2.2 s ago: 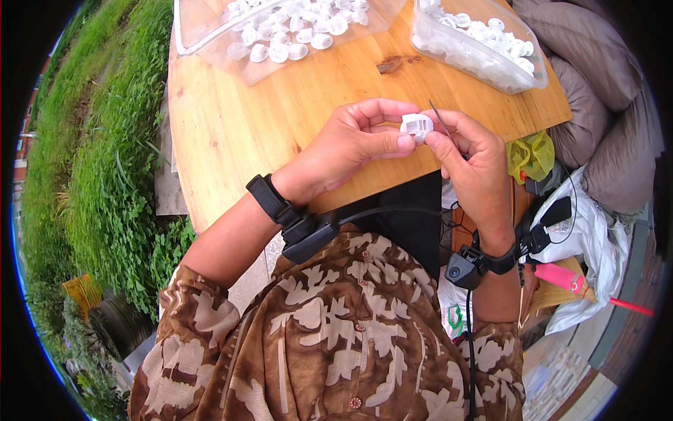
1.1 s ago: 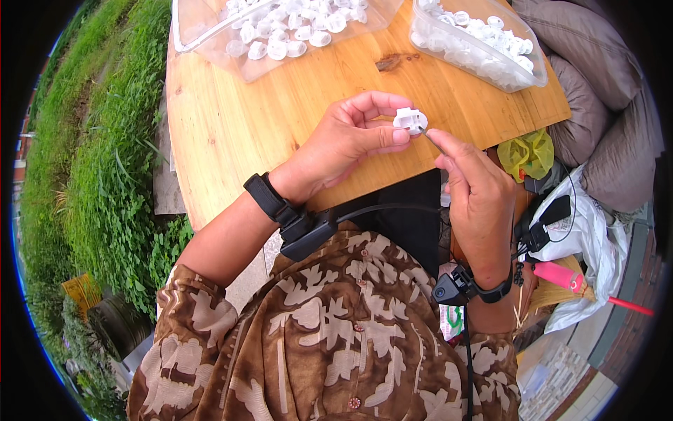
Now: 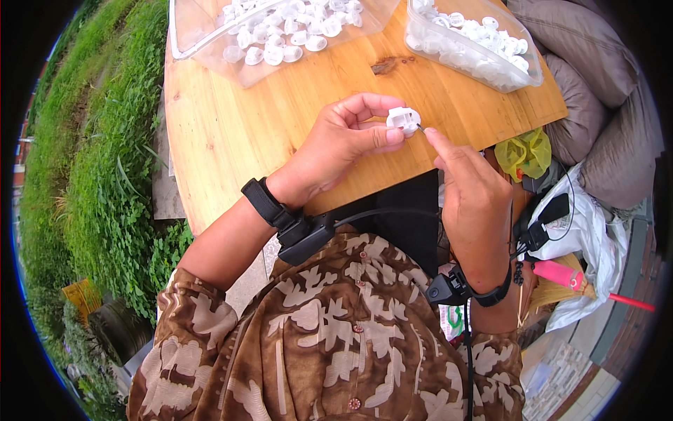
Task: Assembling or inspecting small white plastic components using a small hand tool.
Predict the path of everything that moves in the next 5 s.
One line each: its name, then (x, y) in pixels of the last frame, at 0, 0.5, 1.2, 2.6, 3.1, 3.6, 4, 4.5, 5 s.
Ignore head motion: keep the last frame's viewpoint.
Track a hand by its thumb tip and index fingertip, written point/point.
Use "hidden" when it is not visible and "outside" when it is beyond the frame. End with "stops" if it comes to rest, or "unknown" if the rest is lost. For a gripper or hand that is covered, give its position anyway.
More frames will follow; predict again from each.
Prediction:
round white plastic component: (404, 121) (403, 122) (404, 130) (417, 11) hidden hidden hidden hidden hidden
thin metal hand tool: (422, 128) (415, 127) (412, 136) (448, 3) (490, 4) (481, 3) (473, 3) (443, 111) (454, 100)
round white plastic component: hidden hidden hidden hidden hidden hidden (466, 13) (419, 119) (406, 114)
left hand: (395, 132)/(398, 106) (396, 133)/(399, 107) (398, 139)/(399, 118) (390, 112)/(401, 86) (399, 141)/(411, 130) (395, 138)/(407, 132) (394, 137)/(405, 128) (403, 136)/(412, 107) (396, 122)/(403, 108)
right hand: (451, 170)/(433, 134) (446, 167)/(428, 131) (436, 172)/(426, 140) (424, 35)/outside (492, 15)/(486, 2) (459, 23)/(458, 22) (475, 11)/(473, 10) (437, 119)/(435, 112) (425, 115)/(423, 108)

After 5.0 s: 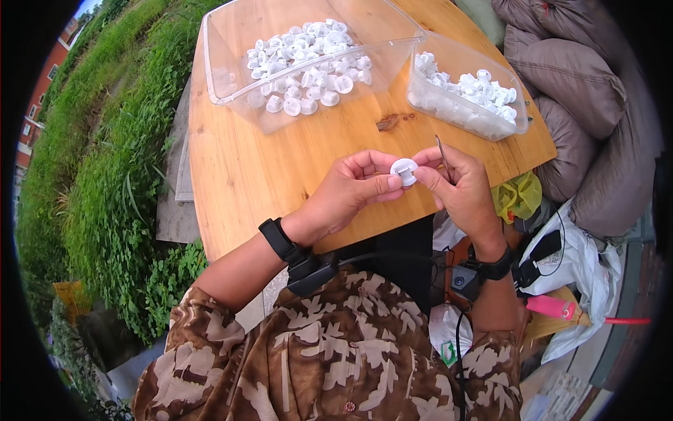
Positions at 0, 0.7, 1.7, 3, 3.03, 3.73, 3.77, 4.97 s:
thin metal hand tool: (445, 159) (444, 160) (429, 191) (421, 187) (421, 187) (415, 180) (415, 180) (408, 179)
right hand: (420, 173)/(418, 166) (418, 174)/(416, 170) (427, 195)/(419, 171) (421, 194)/(418, 175) (422, 194)/(418, 175) (428, 192)/(419, 174) (428, 192)/(418, 174) (430, 204)/(418, 180)

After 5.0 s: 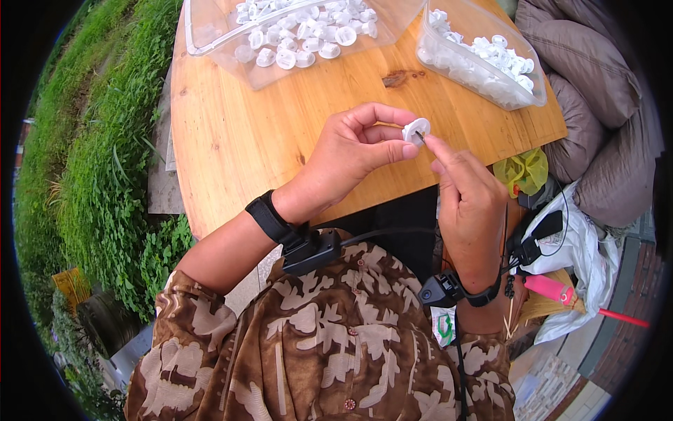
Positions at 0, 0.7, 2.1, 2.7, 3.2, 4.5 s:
round white plastic component: (416, 132) (416, 130) (417, 134) (416, 136) (414, 146) (414, 151)
left hand: (410, 148)/(411, 122) (412, 143)/(411, 120) (410, 144)/(414, 126) (412, 149)/(415, 128) (409, 160)/(413, 142) (412, 160)/(417, 143)
right hand: (446, 168)/(436, 140) (455, 167)/(441, 133) (467, 169)/(445, 133) (462, 167)/(443, 137) (451, 167)/(447, 155) (444, 173)/(444, 166)

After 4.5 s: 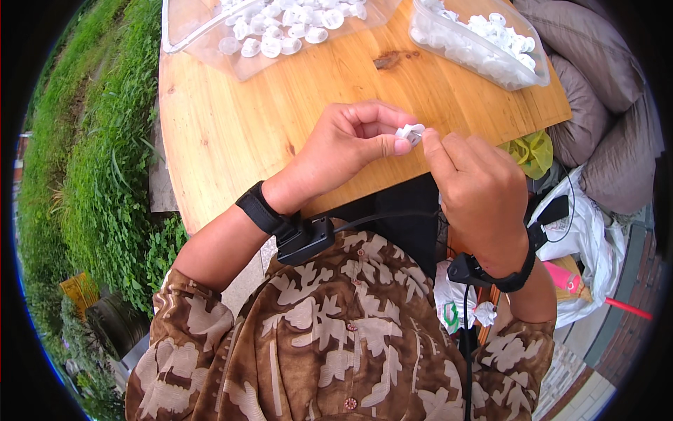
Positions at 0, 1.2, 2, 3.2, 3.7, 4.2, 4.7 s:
thin metal hand tool: (420, 134) (419, 136) (437, 130) (433, 136) (424, 136) stops
round white plastic component: (410, 135) (414, 134) (414, 121) (412, 126) (414, 126) (412, 124) (410, 121)
left hand: (408, 145)/(413, 126) (409, 143)/(417, 127) (399, 124)/(409, 111) (405, 137)/(406, 119) (410, 142)/(413, 112) unknown
right hand: (443, 158)/(443, 150) (447, 160)/(443, 150) (453, 149)/(450, 132) (463, 164)/(452, 141) (452, 165)/(439, 139) stops

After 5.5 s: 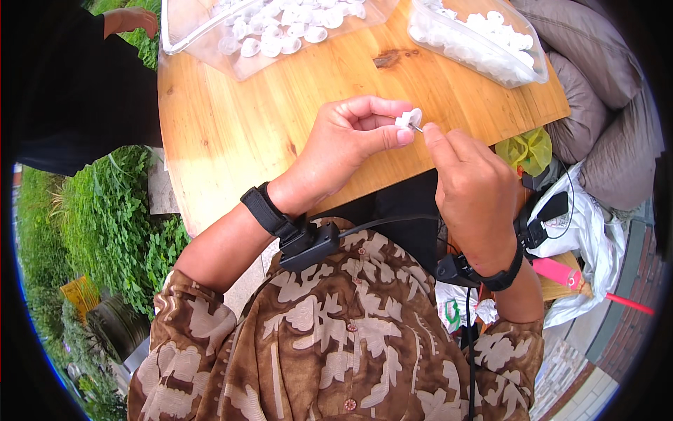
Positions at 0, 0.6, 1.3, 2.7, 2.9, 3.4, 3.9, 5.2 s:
thin metal hand tool: (419, 128) (416, 136) (439, 125) (527, 147) (544, 137) (533, 136) (526, 131) (425, 96)
round white plastic component: (409, 120) (409, 124) (407, 114) (313, 168) (306, 164) (310, 172) (411, 120) (381, 101)
left hand: (407, 135)/(410, 111) (403, 134)/(406, 114) (402, 122)/(404, 106) (311, 179)/(311, 158) (308, 176)/(305, 156) (311, 181)/(310, 161) (400, 131)/(405, 106) (373, 101)/(379, 90)
right hand: (444, 158)/(435, 136) (442, 160)/(430, 135) (444, 137)/(442, 125) (519, 151)/(523, 137) (537, 130)/(540, 124) (525, 130)/(530, 121) (514, 126)/(521, 108) (429, 102)/(415, 100)

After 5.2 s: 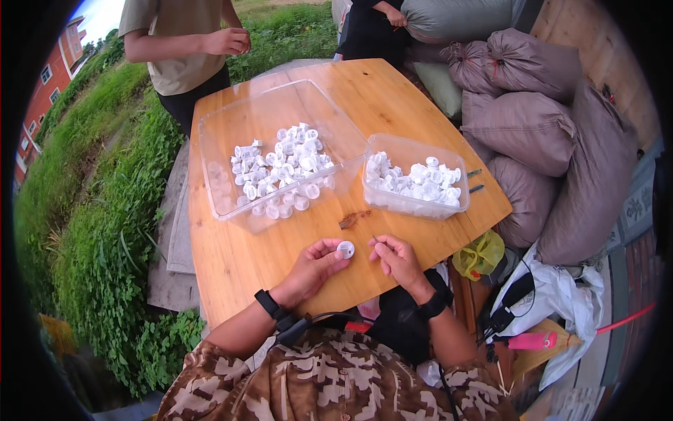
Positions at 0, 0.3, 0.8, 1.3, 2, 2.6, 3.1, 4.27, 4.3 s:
thin metal hand tool: (376, 241) (377, 246) (403, 230) (376, 235) (370, 240) (374, 248) (378, 243) (383, 247) (383, 247)
round white plastic component: (345, 249) (351, 250) (368, 228) (362, 236) (363, 241) (368, 250) (369, 245) hidden hidden
left hand: (339, 251)/(344, 242) (342, 251)/(349, 241) (359, 233)/(365, 217) (357, 244)/(359, 228) (359, 252)/(360, 232) (364, 256)/(365, 240) (364, 254)/(365, 234) unknown
right hand: (378, 245)/(370, 244) (382, 250)/(372, 246) (406, 240)/(398, 224) (400, 251)/(384, 233) (393, 251)/(382, 238) (391, 260)/(391, 258) (406, 259)/(392, 243) (410, 262)/(395, 248) (409, 262)/(395, 248)

